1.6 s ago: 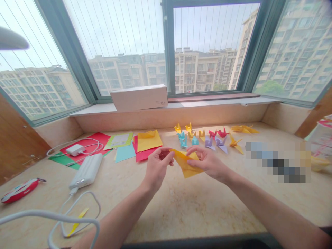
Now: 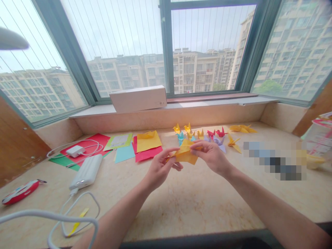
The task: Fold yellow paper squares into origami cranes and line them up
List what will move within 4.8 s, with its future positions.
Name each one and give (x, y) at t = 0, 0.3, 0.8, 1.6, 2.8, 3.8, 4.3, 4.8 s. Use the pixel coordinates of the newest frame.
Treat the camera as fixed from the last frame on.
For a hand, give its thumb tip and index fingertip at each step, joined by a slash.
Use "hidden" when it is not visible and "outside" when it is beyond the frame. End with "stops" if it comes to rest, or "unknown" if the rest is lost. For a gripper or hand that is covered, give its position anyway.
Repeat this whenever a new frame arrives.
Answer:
partly folded yellow origami paper: (186, 154) (188, 151) (187, 150) (189, 151) (186, 161) (191, 154) (191, 154) (194, 152)
left hand: (177, 158)/(180, 149) (177, 157)/(182, 154) (174, 151)/(179, 163) (182, 159)/(182, 165) (184, 162)/(186, 165) (180, 157)/(183, 160) (177, 153)/(180, 167) (181, 158)/(181, 153)
right hand: (191, 151)/(190, 149) (194, 147)/(192, 145) (195, 147)/(195, 149) (191, 149)/(192, 138) (187, 158)/(186, 147) (195, 144)/(194, 139) (196, 143)/(194, 140) (199, 141)/(198, 139)

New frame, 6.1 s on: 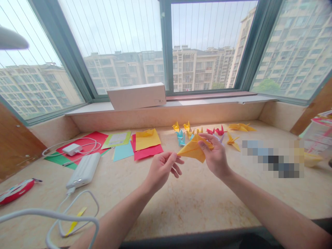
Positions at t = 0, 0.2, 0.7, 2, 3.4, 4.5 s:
partly folded yellow origami paper: (193, 149) (193, 149) (193, 152) (192, 150) (186, 155) (173, 147)
left hand: (178, 153)/(182, 162) (178, 153)/(180, 162) (179, 155)/(181, 168) (176, 151)/(178, 162) (187, 161)/(188, 166) (174, 151)/(176, 150)
right hand: (200, 141)/(198, 136) (200, 142)/(199, 137) (198, 144)/(197, 139) (198, 141)/(198, 136) (195, 144)/(192, 154) (183, 165)/(177, 163)

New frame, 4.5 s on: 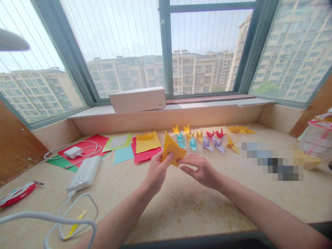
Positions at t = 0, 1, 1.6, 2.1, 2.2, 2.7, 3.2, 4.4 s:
partly folded yellow origami paper: (173, 150) (175, 157) (177, 149) (181, 151) (183, 152) (185, 148) (186, 148) (183, 150)
left hand: (174, 154)/(176, 153) (175, 153)/(176, 152) (176, 156)/(168, 141) (179, 158)/(184, 150) (181, 160)/(186, 152) (184, 162)/(186, 152) (186, 165)/(187, 161) (187, 164)/(189, 168)
right hand: (182, 168)/(177, 165) (188, 162)/(180, 158) (186, 161)/(180, 154) (188, 159)/(186, 159) (188, 157)/(188, 157) (189, 153)/(188, 154) (189, 152)/(189, 151) (188, 153)/(192, 139)

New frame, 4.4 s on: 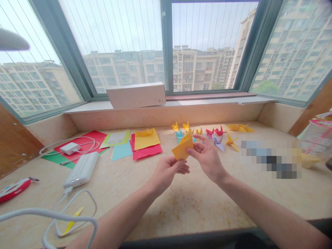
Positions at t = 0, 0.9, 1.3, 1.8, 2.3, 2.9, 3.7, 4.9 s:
partly folded yellow origami paper: (183, 147) (185, 147) (182, 146) (180, 154) (184, 166) (183, 167) (183, 165) (187, 162)
left hand: (187, 161)/(188, 165) (188, 160)/(188, 165) (172, 149)/(172, 151) (176, 151)/(177, 154) (178, 152)/(180, 158) stops
right hand: (188, 150)/(192, 136) (190, 146)/(184, 146) (185, 152)/(181, 147) (184, 154)/(182, 146) (183, 159)/(176, 154) (187, 162)/(176, 156) (185, 162)/(176, 158) (191, 160)/(181, 159)

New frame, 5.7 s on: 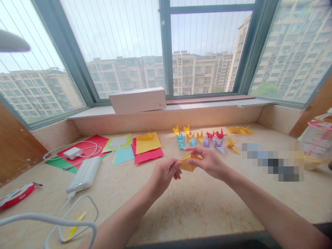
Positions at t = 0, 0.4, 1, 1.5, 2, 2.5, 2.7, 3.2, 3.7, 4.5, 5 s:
partly folded yellow origami paper: (188, 163) (190, 165) (185, 150) (186, 153) (187, 152) (185, 152) (186, 152) (186, 154) (184, 155) (185, 157) (183, 157)
left hand: (182, 162)/(182, 172) (183, 163)/(183, 174) (180, 157)/(180, 156) (190, 164)/(192, 169) (192, 166)/(193, 173) (190, 167)/(191, 173) (192, 168)/(192, 175) (190, 166)/(189, 176) (189, 164)/(189, 172) (186, 161)/(188, 167) (185, 161)/(187, 166)
right hand: (187, 162)/(184, 152) (188, 158)/(186, 160) (186, 156)/(191, 137) (189, 153)/(191, 139) (186, 156)/(185, 156) (184, 158)/(185, 154) (186, 159)/(191, 143) (185, 159)/(189, 156) (186, 159)/(183, 153) (185, 160)/(184, 158) (188, 162)/(180, 158)

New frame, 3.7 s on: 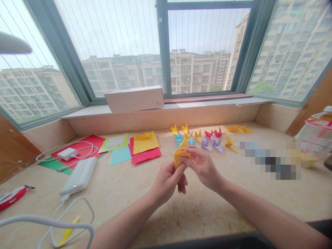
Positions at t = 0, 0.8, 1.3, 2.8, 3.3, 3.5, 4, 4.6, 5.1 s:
partly folded yellow origami paper: (182, 155) (183, 157) (180, 157) (181, 151) (183, 150) (183, 149) (183, 150) (187, 157) (191, 156)
left hand: (187, 165)/(186, 172) (184, 162)/(186, 167) (183, 161)/(185, 166) (184, 161)/(186, 164) (188, 164)/(188, 168) (188, 165)/(188, 168) (187, 166)/(185, 172) (184, 165)/(184, 177) (185, 165)/(186, 174)
right hand: (184, 159)/(180, 153) (183, 160)/(181, 158) (186, 163)/(177, 158) (185, 155)/(179, 157) (186, 153)/(183, 157) (186, 152)/(183, 154) (184, 155)/(180, 156) (182, 156)/(176, 161) (185, 154)/(176, 159)

